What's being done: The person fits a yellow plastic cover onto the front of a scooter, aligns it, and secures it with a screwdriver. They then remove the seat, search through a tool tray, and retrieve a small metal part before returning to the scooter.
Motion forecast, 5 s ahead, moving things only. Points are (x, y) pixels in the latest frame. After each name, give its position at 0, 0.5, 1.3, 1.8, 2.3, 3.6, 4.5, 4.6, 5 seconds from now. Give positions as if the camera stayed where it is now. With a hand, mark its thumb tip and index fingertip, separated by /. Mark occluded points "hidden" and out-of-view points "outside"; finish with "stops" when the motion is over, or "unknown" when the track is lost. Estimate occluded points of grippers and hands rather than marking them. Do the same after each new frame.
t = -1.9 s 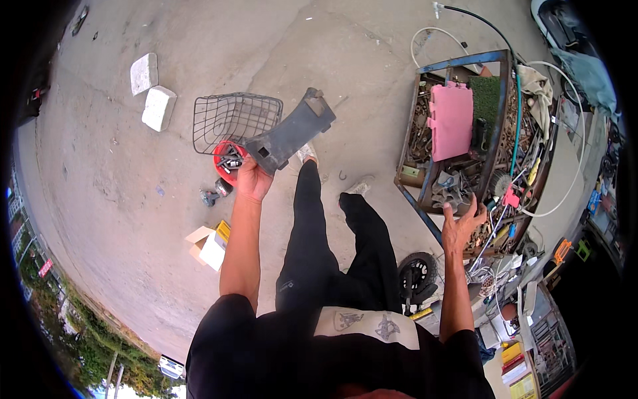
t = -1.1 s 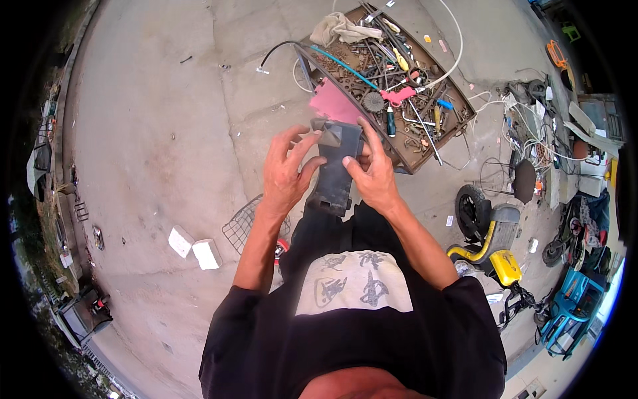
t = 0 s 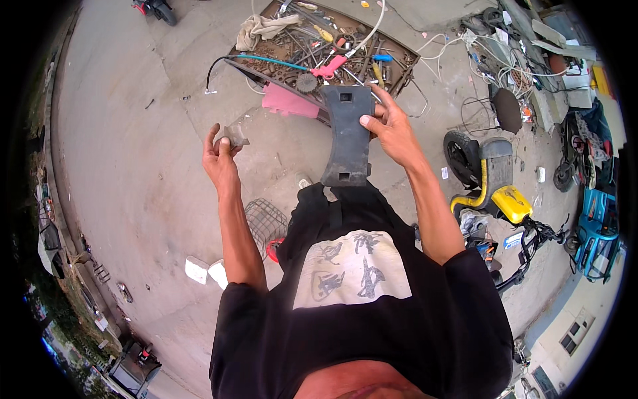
black curved plastic panel: (349, 135) (362, 134) (456, 139) (447, 124) (429, 114) (409, 151) (406, 150) (406, 149) (406, 145)
left hand: (228, 139)/(226, 129) (321, 134)/(326, 127) (422, 166)/(404, 100) (402, 152)/(417, 105) (392, 149)/(384, 103) (260, 64)/(262, 58) (253, 67)/(255, 58) (256, 67)/(260, 58) (259, 73)/(263, 69)
right hand: (364, 121)/(368, 87) (379, 122)/(386, 85) (482, 146)/(480, 117) (468, 135)/(459, 115) (455, 134)/(444, 108) (433, 145)/(423, 139) (431, 143)/(422, 139) (431, 142)/(422, 138) (431, 137)/(423, 132)

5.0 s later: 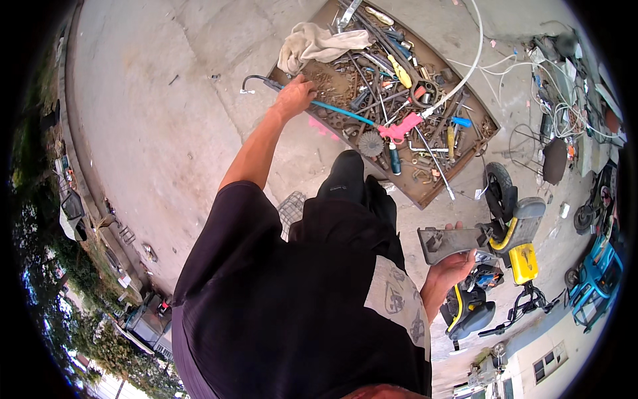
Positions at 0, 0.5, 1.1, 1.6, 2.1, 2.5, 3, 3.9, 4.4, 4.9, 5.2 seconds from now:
black curved plastic panel: (452, 241) (450, 241) (445, 246) (447, 235) (442, 249) (444, 246) (443, 249) (442, 250) (443, 245) (448, 246) (449, 244)
beige rag: (314, 44) (314, 44) (299, 63) (296, 65) (296, 65) (296, 65) (296, 65) (288, 64) (293, 77) (289, 71) (289, 71)
left hand: (310, 94)/(315, 88) (338, 80)/(355, 64) (349, 82)/(354, 67) (362, 100)/(376, 83) (329, 93)/(335, 82) (338, 104)/(349, 93) (331, 95)/(339, 89) (319, 58)/(325, 42) (336, 96)/(337, 86) (368, 76)/(373, 55) (351, 86)/(358, 68)
right hand: (475, 250)/(472, 228) (474, 249)/(470, 227) (468, 256)/(464, 235) (475, 242)/(474, 220) (465, 259)/(463, 238) (470, 254)/(468, 233) (468, 258)/(467, 237) (466, 260)/(464, 240) (466, 254)/(465, 233) (471, 254)/(469, 234) (472, 254)/(469, 233)

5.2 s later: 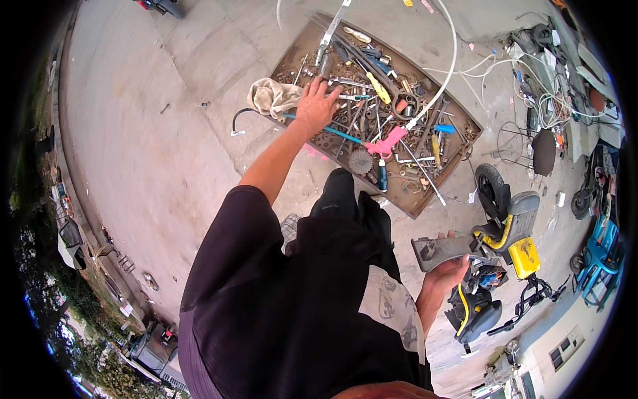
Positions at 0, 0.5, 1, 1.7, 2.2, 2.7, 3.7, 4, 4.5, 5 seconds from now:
long rusty ring wrench: (377, 75) (377, 75) (377, 75) (377, 75) (377, 75) (377, 75) (379, 79) (373, 84) (362, 93) (361, 97)
dark blue-handled screwdriver: (379, 65) (379, 65) (379, 65) (379, 65) (379, 65) (379, 65) (382, 67) (375, 73) (367, 84) (367, 80)
left hand: (336, 106)/(341, 88) (347, 97)/(349, 77) (350, 132)/(358, 110) (349, 126)/(355, 109) (335, 98)/(328, 85) (334, 74)/(343, 61) (378, 74)/(376, 50) (377, 84)/(370, 59) (364, 92)/(359, 74) (367, 67)/(356, 45)

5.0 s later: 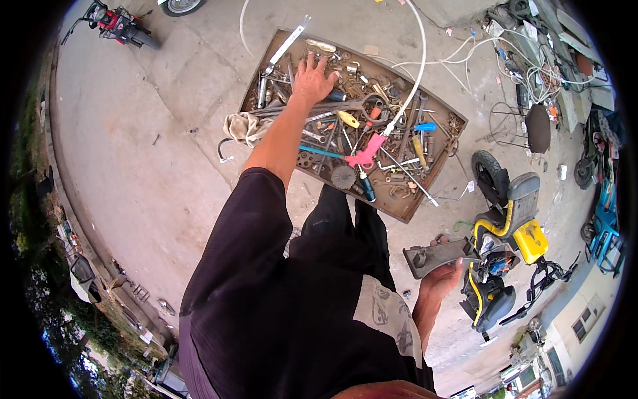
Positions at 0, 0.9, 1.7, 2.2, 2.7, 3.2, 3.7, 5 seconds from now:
black curved plastic panel: (437, 256) hidden (437, 241) (439, 254) (437, 247) (434, 250) (434, 251) (456, 258)
left hand: (337, 75)/(322, 55) (349, 103)/(346, 90) (347, 103)/(345, 89) (310, 91)/(305, 77) (317, 99)/(323, 83) (319, 101)/(325, 83) (326, 80)/(325, 74) (399, 187)/(390, 158)

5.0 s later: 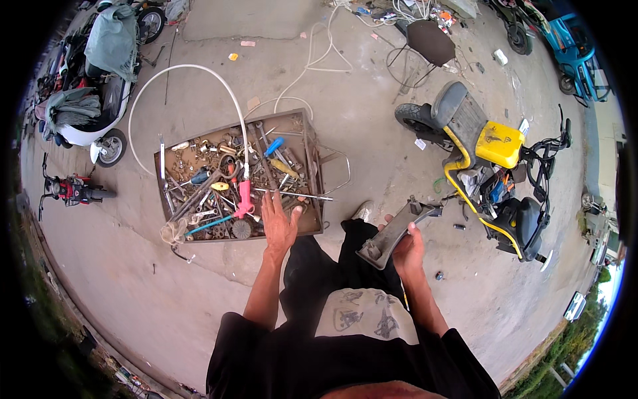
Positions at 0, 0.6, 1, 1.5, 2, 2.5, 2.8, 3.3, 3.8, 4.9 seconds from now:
black curved plastic panel: (395, 231) (466, 203) (464, 131) (388, 16) outside outside outside outside hidden hidden
left hand: (298, 207)/(274, 189) (314, 200)/(278, 187) (319, 208)/(282, 195) (326, 217)/(292, 204) (324, 207)/(298, 208) (258, 94)/(252, 105) (203, 70)/(202, 76) outside outside unknown
right hand: (413, 225)/(399, 215) (486, 195)/(472, 184) (482, 117)/(466, 111) outside/(378, 6) outside outside outside outside unknown

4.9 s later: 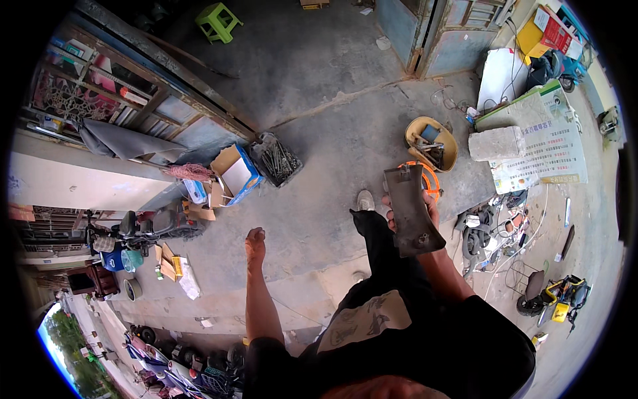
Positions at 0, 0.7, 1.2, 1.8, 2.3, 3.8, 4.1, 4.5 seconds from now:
black curved plastic panel: (411, 209) (328, 37) outside outside outside outside outside outside
left hand: (261, 232)/(262, 231) (301, 216)/(303, 216) (251, 62)/(253, 62) (273, 75)/(274, 80) (259, 20)/(258, 24) outside outside outside
right hand: (424, 193)/(393, 190) (336, 23)/(313, 28) outside outside outside outside outside outside

